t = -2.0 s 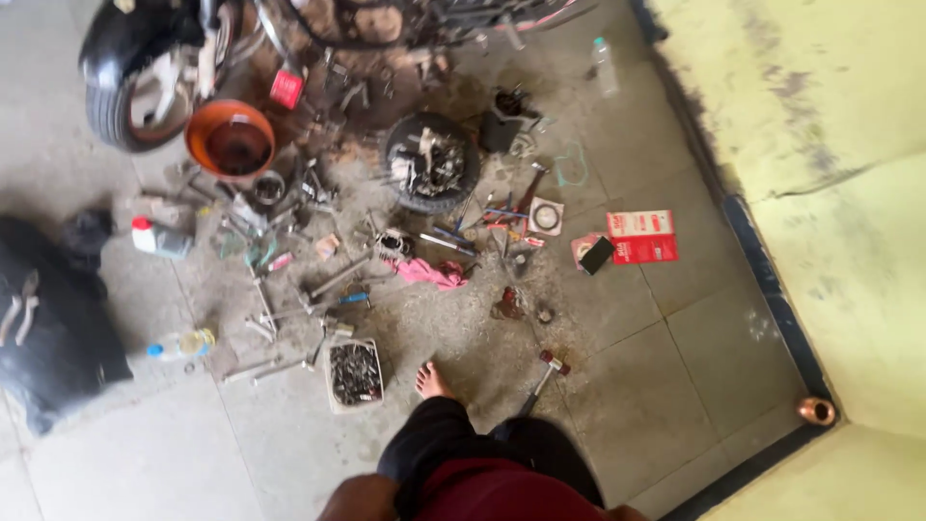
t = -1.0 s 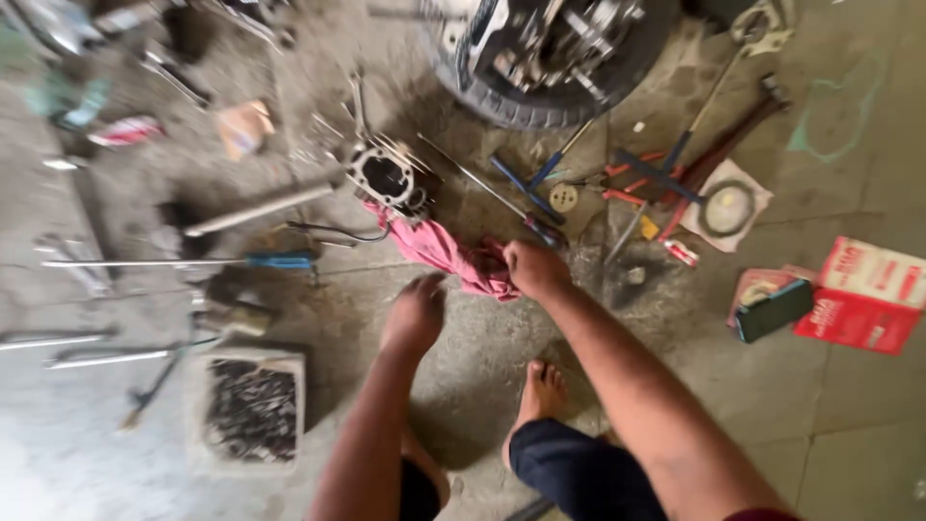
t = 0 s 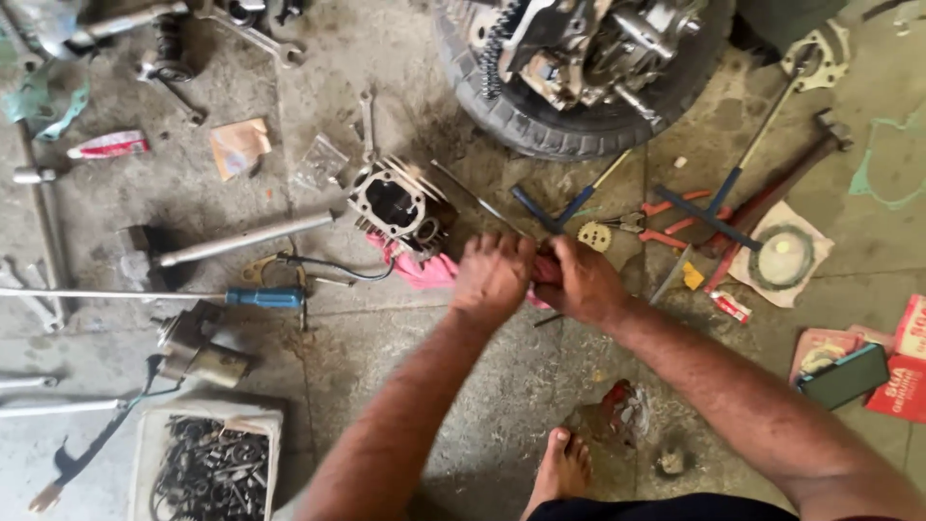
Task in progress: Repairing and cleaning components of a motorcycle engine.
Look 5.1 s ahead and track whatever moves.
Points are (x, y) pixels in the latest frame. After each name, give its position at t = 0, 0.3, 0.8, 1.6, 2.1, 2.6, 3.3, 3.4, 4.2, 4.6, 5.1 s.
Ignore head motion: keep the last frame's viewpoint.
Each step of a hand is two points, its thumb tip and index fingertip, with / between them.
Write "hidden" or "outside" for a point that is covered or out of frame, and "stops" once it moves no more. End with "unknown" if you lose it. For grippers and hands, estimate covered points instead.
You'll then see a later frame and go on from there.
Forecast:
pink cloth rag: (485, 272) (511, 286) (488, 290) (476, 278) (472, 280) (459, 280) (449, 290) (448, 290) (435, 292) (429, 291) (425, 270)
left hand: (520, 260)/(521, 246) (491, 277)/(480, 255) (476, 308)/(459, 285) (450, 249)/(422, 138) (445, 245)/(417, 139) (445, 240)/(415, 136) (441, 242)/(413, 138) (441, 242)/(413, 137) (448, 182)/(410, 153) (443, 167)/(412, 151) (442, 157)/(414, 147)
right hand: (528, 288)/(549, 247) (502, 308)/(498, 258) (508, 304)/(487, 267) (480, 260)/(477, 231) (467, 262)/(470, 227) (454, 256)/(463, 229) (443, 255)/(456, 231) (443, 250)/(453, 229) (427, 242)/(455, 224) (433, 242)/(454, 228) (420, 223)/(450, 219)

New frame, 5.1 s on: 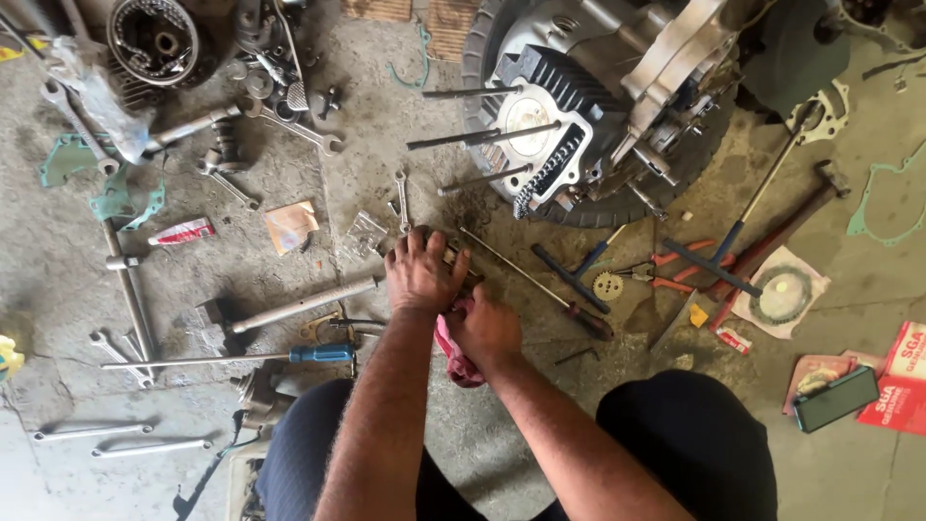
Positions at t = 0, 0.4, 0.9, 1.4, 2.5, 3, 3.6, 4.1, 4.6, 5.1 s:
pink cloth rag: (456, 347) (453, 324) (464, 282) (466, 270) (505, 317) (542, 370) (545, 383) (563, 375) stops
left hand: (467, 254)/(441, 239) (466, 253)/(443, 234) (463, 256)/(438, 237) (454, 263)/(434, 237) (450, 249)/(426, 237) (449, 239)/(428, 233) (445, 236)/(426, 234) (451, 239)/(430, 234) stops
right hand: (449, 306)/(473, 299) (451, 310)/(475, 298) (449, 309)/(469, 304) (447, 313)/(467, 305) (445, 307)/(460, 299) (464, 316)/(467, 305) (492, 326)/(503, 307) (468, 308)/(472, 295) (449, 303)/(455, 296) (450, 300)/(456, 295)

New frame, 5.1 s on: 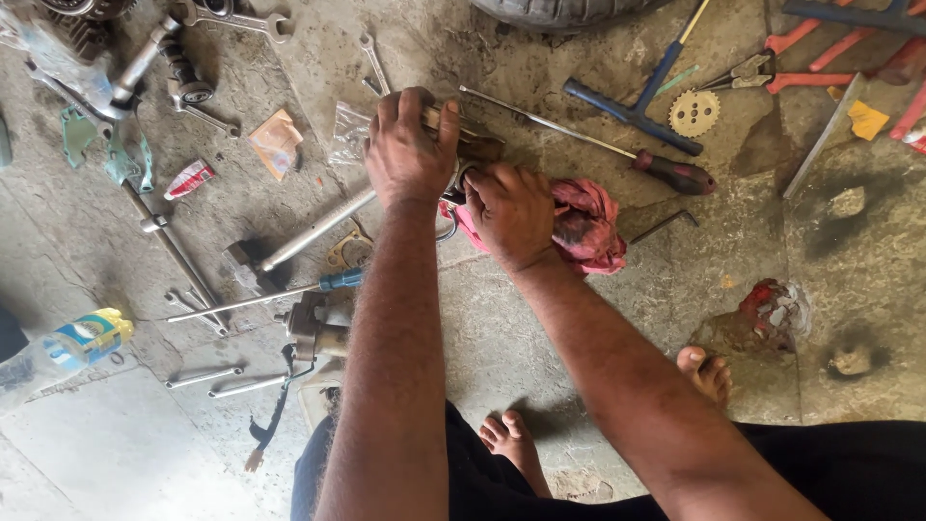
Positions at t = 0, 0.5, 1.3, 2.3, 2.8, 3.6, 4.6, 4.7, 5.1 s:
pink cloth rag: (561, 227) (561, 227) (561, 227) (561, 227) (561, 227) (561, 227) (515, 235) (493, 242) (439, 259)
right hand: (466, 184)/(470, 174) (470, 190)/(473, 180) (469, 179)/(468, 181) (461, 177)/(456, 183) (468, 174)/(487, 172) (493, 153)/(514, 153) (567, 181)/(583, 135) (534, 185)/(550, 153) (511, 203)/(528, 168)

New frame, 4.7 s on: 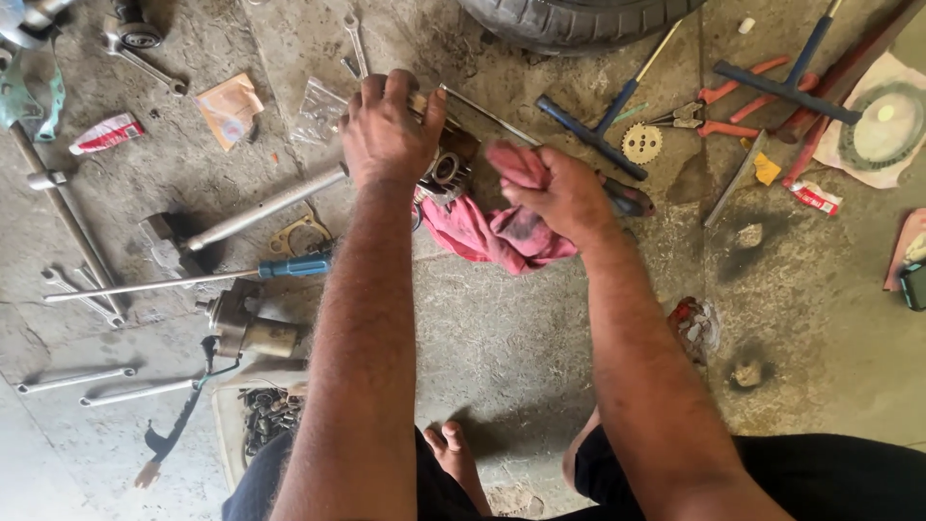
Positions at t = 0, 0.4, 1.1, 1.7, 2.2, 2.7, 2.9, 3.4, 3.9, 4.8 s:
pink cloth rag: (503, 226) (453, 232) (393, 240) (370, 250) (358, 254) (364, 238) (373, 242) (373, 227) (361, 177) (363, 79)
left hand: (441, 95)/(408, 93) (437, 92)/(406, 89) (436, 91)/(402, 84) (437, 93)/(402, 80) (435, 95)/(398, 77) (434, 94)/(397, 77) (434, 94)/(397, 76) (432, 96)/(397, 81) (436, 90)/(403, 79) (440, 80)/(407, 66)
right hand: (505, 194)/(522, 168) (485, 206)/(503, 177) (471, 193)/(472, 162) (454, 200)/(470, 161) (452, 194)/(469, 155) (452, 163)/(462, 153) (455, 163)/(467, 152) (456, 165)/(465, 154) (450, 163)/(455, 159) (440, 155)/(444, 137)

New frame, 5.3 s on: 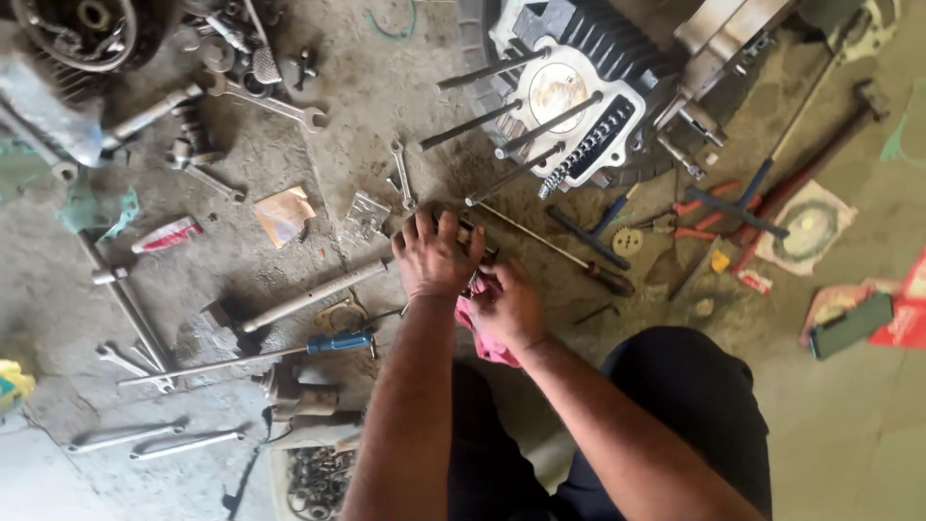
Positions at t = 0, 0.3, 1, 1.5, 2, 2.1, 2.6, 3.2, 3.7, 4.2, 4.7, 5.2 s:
pink cloth rag: (485, 327) (480, 325) (491, 328) (492, 327) (494, 328) (494, 326) (492, 321) (491, 320) (492, 327) (493, 335) (504, 332) (509, 311)
right hand: (477, 290)/(482, 266) (474, 292)/(480, 271) (479, 286)/(482, 264) (479, 289)/(482, 258) (470, 292)/(478, 260) (471, 290)/(479, 259) (467, 285)/(477, 256) (465, 295)/(478, 262) (467, 291)/(478, 268) (472, 293)/(484, 255) (495, 301)/(510, 258) (542, 264)/(540, 248)

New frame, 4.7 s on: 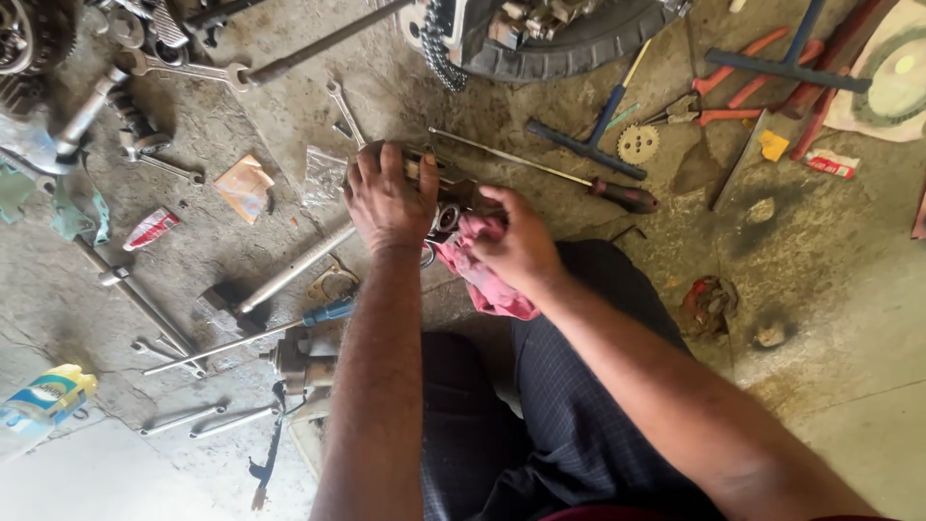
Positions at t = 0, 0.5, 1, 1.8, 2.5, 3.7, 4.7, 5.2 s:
pink cloth rag: (485, 275) (506, 250) (480, 243) stops
right hand: (472, 242)/(485, 190) (534, 192)/(531, 174) (465, 233)/(455, 217) (457, 213)/(455, 204) (473, 218)/(476, 205) (460, 222)/(463, 212) (460, 218)/(467, 211) (456, 215)/(468, 209)

